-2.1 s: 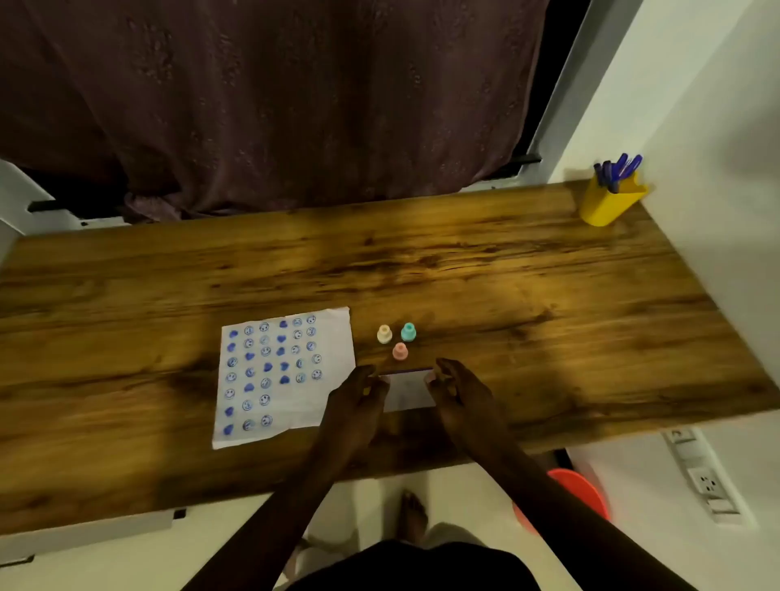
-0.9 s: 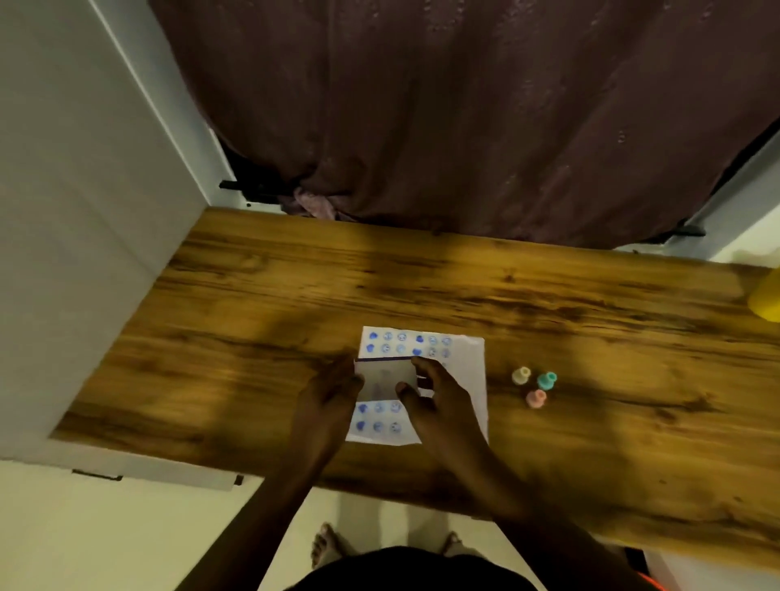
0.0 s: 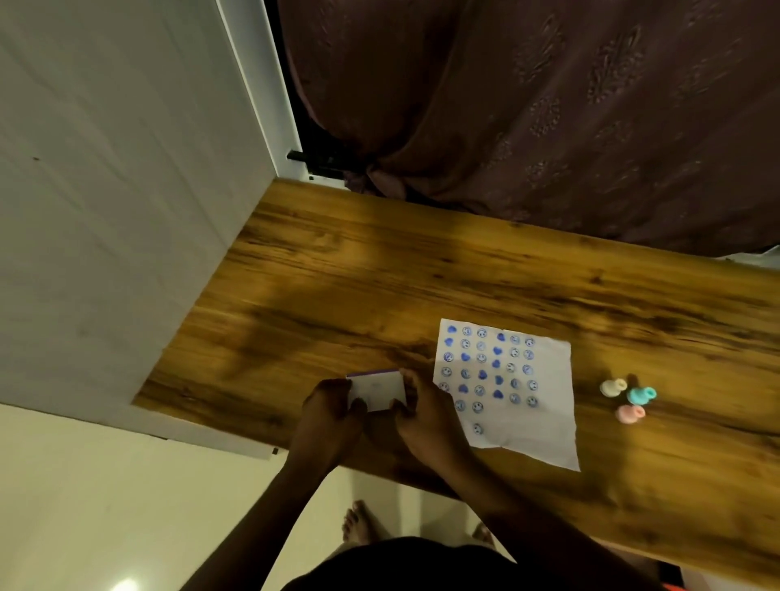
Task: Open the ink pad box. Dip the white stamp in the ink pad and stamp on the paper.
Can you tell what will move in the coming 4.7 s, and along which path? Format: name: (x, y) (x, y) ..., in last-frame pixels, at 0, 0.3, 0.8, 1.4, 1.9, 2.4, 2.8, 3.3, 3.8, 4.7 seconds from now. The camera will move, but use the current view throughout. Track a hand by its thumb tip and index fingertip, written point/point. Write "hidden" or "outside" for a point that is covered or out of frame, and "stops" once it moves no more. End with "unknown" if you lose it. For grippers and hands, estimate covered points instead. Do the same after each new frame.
ink pad box with white lid: (377, 390) (384, 392) (387, 389) (377, 383) (376, 373) (375, 375) (388, 383) (370, 366) stops
white stamp: (612, 388) (612, 388) (612, 388) (612, 388) (612, 388) (612, 388) (612, 388) (611, 387) (610, 386) (517, 375)
left hand: (360, 399)/(352, 383) (374, 411)/(373, 370) (374, 406)/(380, 378) (366, 357)/(383, 348) (366, 347)/(373, 331) (368, 352)/(370, 338) (409, 345)/(412, 327) (529, 378)/(528, 359) (554, 394)/(550, 375) (514, 387)/(515, 355)
right hand: (394, 399)/(403, 364) (401, 403)/(413, 365) (396, 404)/(412, 361) (399, 394)/(412, 361) (399, 389)/(412, 355) (400, 395)/(411, 360) (449, 375)/(448, 353) (584, 381)/(584, 357) (625, 392)/(618, 366) (534, 353)/(518, 384)

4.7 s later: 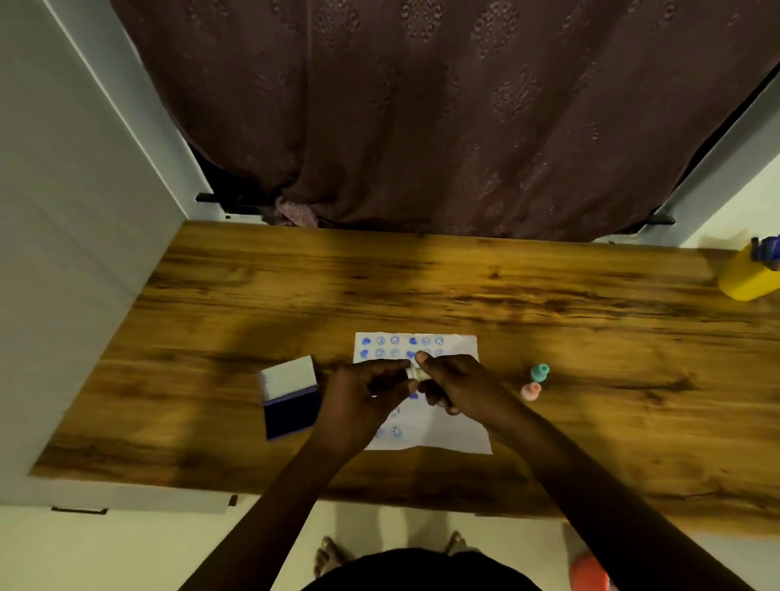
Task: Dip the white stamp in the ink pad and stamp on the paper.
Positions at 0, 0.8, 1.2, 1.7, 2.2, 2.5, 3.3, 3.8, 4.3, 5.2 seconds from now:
white stamp: (417, 373) (291, 399) (281, 421) (280, 423) (299, 403) (399, 404) (415, 408) (416, 407) (446, 386) (515, 441)
left hand: (408, 384)/(406, 354) (239, 400)/(240, 392) (234, 402)/(233, 393) (239, 399)/(237, 392) (261, 402)/(262, 389) (314, 401)/(305, 383) (347, 402)/(344, 385) (357, 395)/(355, 384) (407, 410)/(403, 384) (508, 454)/(516, 432)
right hand: (419, 350)/(412, 381) (287, 400)/(293, 391) (285, 428)/(279, 403) (279, 426)/(281, 407) (292, 403)/(295, 391) (393, 409)/(398, 401) (409, 411)/(415, 403) (409, 409)/(414, 394) (447, 383)/(445, 380) (524, 438)/(518, 436)

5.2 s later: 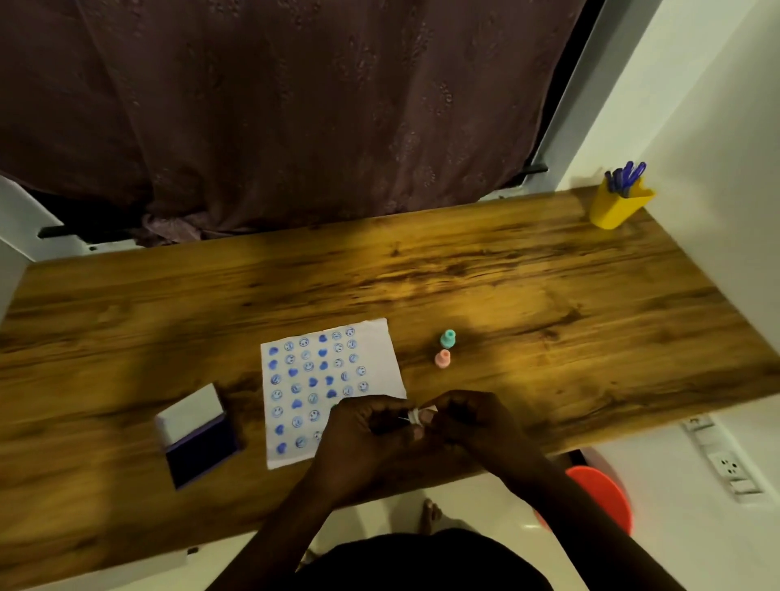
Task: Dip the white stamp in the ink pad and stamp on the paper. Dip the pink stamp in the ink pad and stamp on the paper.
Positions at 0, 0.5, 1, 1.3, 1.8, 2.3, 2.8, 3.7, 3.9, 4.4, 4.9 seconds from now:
white stamp: (422, 416) (437, 403) stops
pink stamp: (442, 358) (442, 358) (443, 358) (439, 354) (376, 375) (307, 395) (213, 444) (222, 446) (215, 440) (357, 396) (353, 399)
left hand: (419, 430)/(419, 407) (411, 407)/(409, 391) (407, 402)/(402, 386) (403, 395)/(400, 379) (373, 389)/(371, 360) (243, 421)/(239, 408) (128, 470)/(128, 456) (134, 464)/(129, 444) (144, 459)/(141, 441) (238, 435)/(224, 420) (252, 425)/(241, 410)
right hand: (427, 411)/(424, 410) (436, 409)/(435, 393) (443, 352)/(448, 335) (435, 354)/(438, 352) (380, 365)/(378, 375) (297, 400)/(301, 384) (198, 446)/(200, 428) (210, 444)/(212, 421) (205, 439)/(206, 417) (349, 401)/(355, 397) (344, 403)/(349, 394)

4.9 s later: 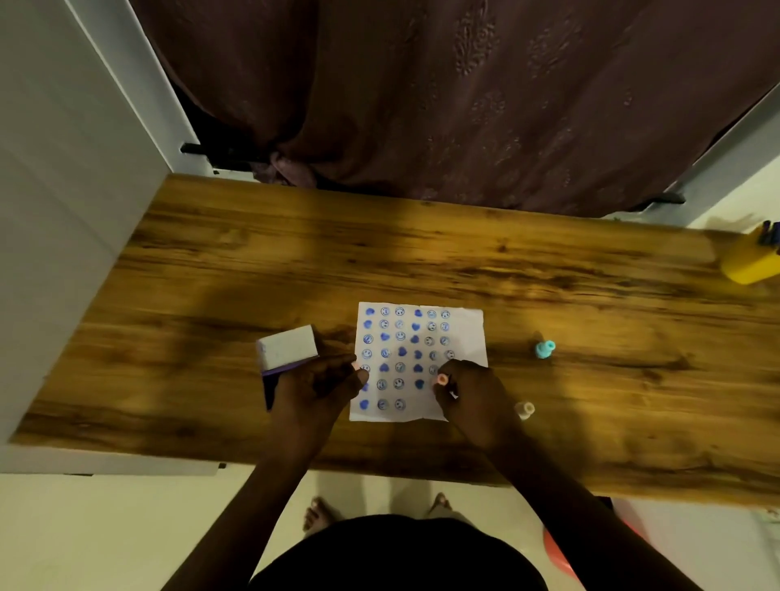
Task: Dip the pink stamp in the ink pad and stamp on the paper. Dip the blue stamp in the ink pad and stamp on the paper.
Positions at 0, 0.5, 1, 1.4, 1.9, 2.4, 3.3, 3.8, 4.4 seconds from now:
pink stamp: (441, 380) (437, 383) (446, 373) (487, 380) (507, 401) (540, 371) (537, 393) stops
blue stamp: (544, 349) (544, 349) (544, 349) (544, 349) (544, 349) (544, 349) (544, 349) (545, 346) (464, 359)
left hand: (364, 376)/(354, 360) (371, 374)/(364, 358) (396, 373)/(386, 354) (457, 402)/(461, 376) (509, 415)/(510, 387) (523, 407)/(519, 375) (496, 395)/(502, 382) (490, 389)/(497, 375) (462, 371)/(456, 340)
right hand: (434, 381)/(438, 374) (432, 382)/(435, 372) (441, 372)/(443, 363) (490, 380)/(484, 373) (521, 401)/(505, 396) (547, 376)/(545, 373) (565, 391)/(546, 363) (547, 345)/(551, 337) (476, 346)/(469, 356)

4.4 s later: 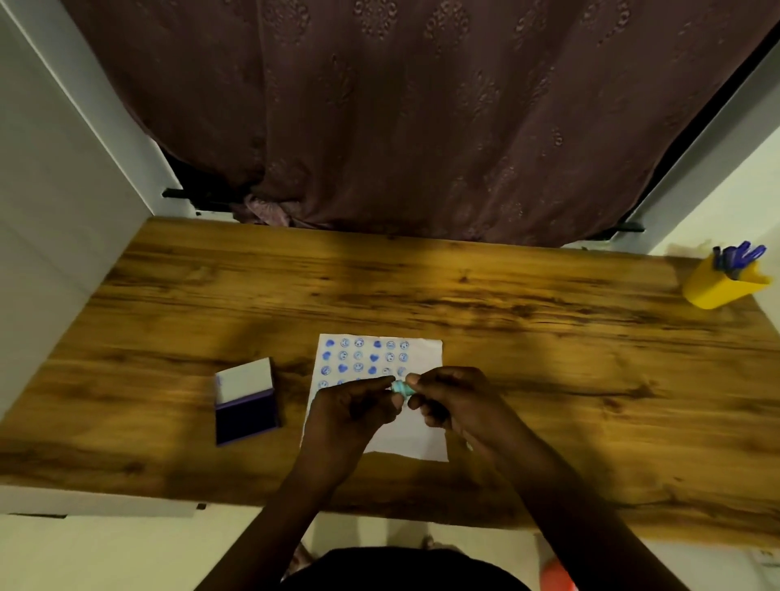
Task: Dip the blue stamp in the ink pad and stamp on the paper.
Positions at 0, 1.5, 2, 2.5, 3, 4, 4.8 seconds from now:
blue stamp: (403, 389) (234, 425) (236, 418) (239, 410) (400, 411) (412, 415) (436, 385)
left hand: (396, 401)/(391, 370) (141, 436)/(142, 427) (168, 432)/(168, 420) (204, 417)/(205, 401) (293, 422)/(290, 404) (327, 416)/(323, 397) (356, 416)/(351, 391)
right hand: (409, 376)/(406, 386) (219, 429)/(221, 406) unknown

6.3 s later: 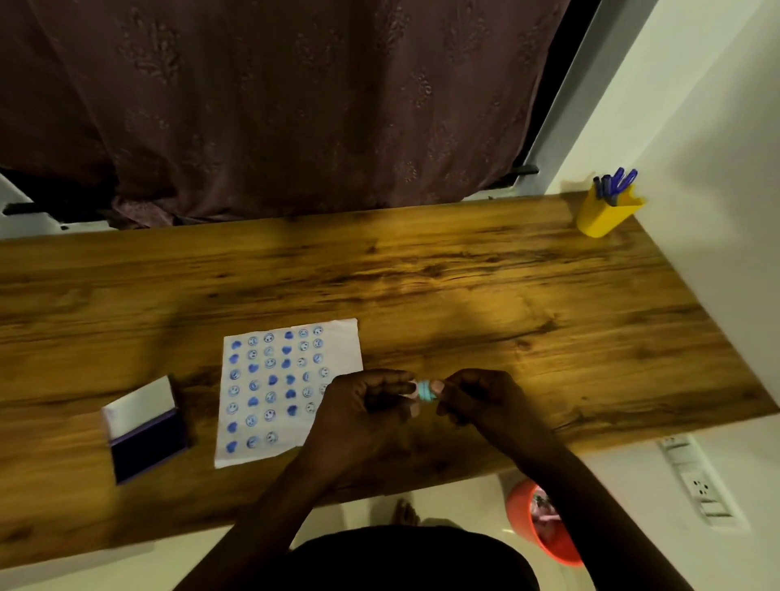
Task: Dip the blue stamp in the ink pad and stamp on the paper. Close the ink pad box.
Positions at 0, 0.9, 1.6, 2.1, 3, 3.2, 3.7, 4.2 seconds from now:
blue stamp: (425, 390) (427, 406) (437, 403) stops
left hand: (418, 408)/(416, 375) (354, 394)/(353, 378) (204, 410)/(200, 397) (71, 446)/(78, 436) (78, 455)/(101, 438) (82, 456)/(103, 441) (88, 450)/(108, 430) (103, 449)/(105, 450)
right hand: (436, 382)/(438, 401) (417, 412)/(430, 405) (268, 374)/(273, 374) (164, 399)/(172, 388) (166, 403)/(163, 394) (165, 403)/(160, 393) (152, 385)/(166, 392) (164, 423)/(170, 413)

